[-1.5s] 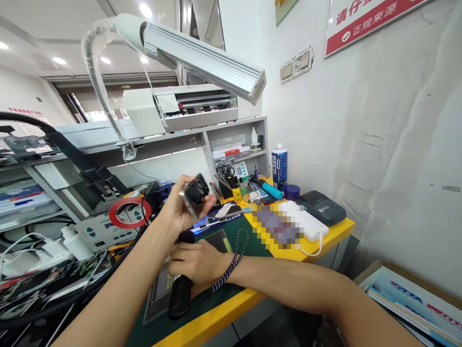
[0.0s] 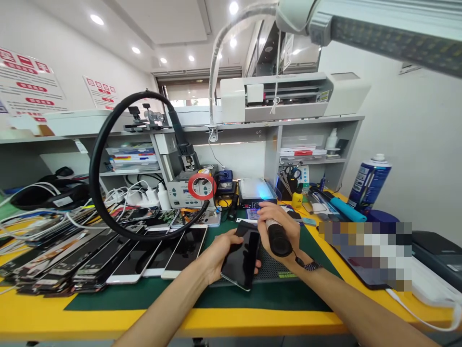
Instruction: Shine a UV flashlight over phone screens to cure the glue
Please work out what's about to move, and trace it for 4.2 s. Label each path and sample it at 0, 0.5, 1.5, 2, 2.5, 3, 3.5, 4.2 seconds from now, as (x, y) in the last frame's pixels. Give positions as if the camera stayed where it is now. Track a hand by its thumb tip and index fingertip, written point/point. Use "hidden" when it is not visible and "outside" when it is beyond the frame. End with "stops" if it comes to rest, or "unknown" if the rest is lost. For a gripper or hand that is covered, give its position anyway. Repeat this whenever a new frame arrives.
black UV flashlight with purple ring: (276, 235) (275, 234) (275, 233) (280, 218) (305, 203) (305, 199) (295, 199) (262, 266)
black smartphone: (241, 256) (251, 259) (255, 257) (255, 257) (256, 255) (259, 245) (235, 231) (236, 220)
small black flashlight: (233, 206) (233, 206) (233, 193) (236, 197) (236, 197) (236, 197) (236, 197) hidden
left hand: (244, 235)/(250, 231) (256, 240)/(253, 236) (238, 200)/(233, 197) (253, 222)/(240, 213) (272, 260)/(251, 233) (271, 257)/(254, 230) (234, 212)/(242, 223) (232, 202)/(251, 210)
right hand: (261, 220)/(258, 223) (256, 220)/(259, 219) (260, 220)/(261, 218) (261, 209)/(264, 214) (290, 188)/(288, 195) (291, 185)/(289, 191) (280, 189)/(278, 188) (244, 254)/(245, 252)

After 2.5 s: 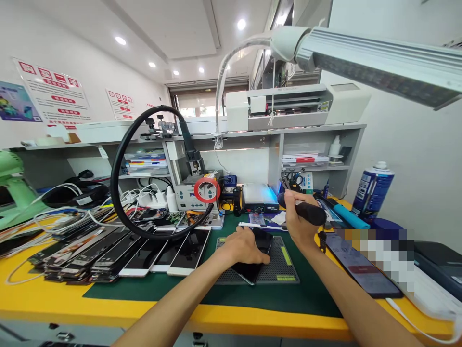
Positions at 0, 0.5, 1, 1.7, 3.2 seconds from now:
black UV flashlight with purple ring: (302, 208) (302, 205) (292, 204) (258, 263) (248, 254)
black smartphone: (254, 255) (257, 246) (235, 231) (236, 222) (234, 221)
left hand: (271, 262)/(252, 236) (269, 260)/(255, 234) (235, 215)/(243, 225) (234, 205)/(252, 214) (233, 208)/(254, 222)
right hand: (287, 194)/(287, 200) (289, 191)/(287, 197) (278, 194)/(277, 194) (242, 253)/(242, 250) (231, 265)/(242, 270)

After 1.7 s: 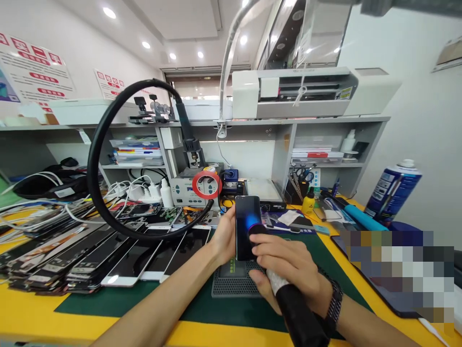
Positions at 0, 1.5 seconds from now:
black UV flashlight with purple ring: (280, 284) (264, 268)
left hand: (240, 204)/(261, 214) (240, 208)/(266, 225)
right hand: (257, 267)/(259, 266) (242, 283)/(257, 290)

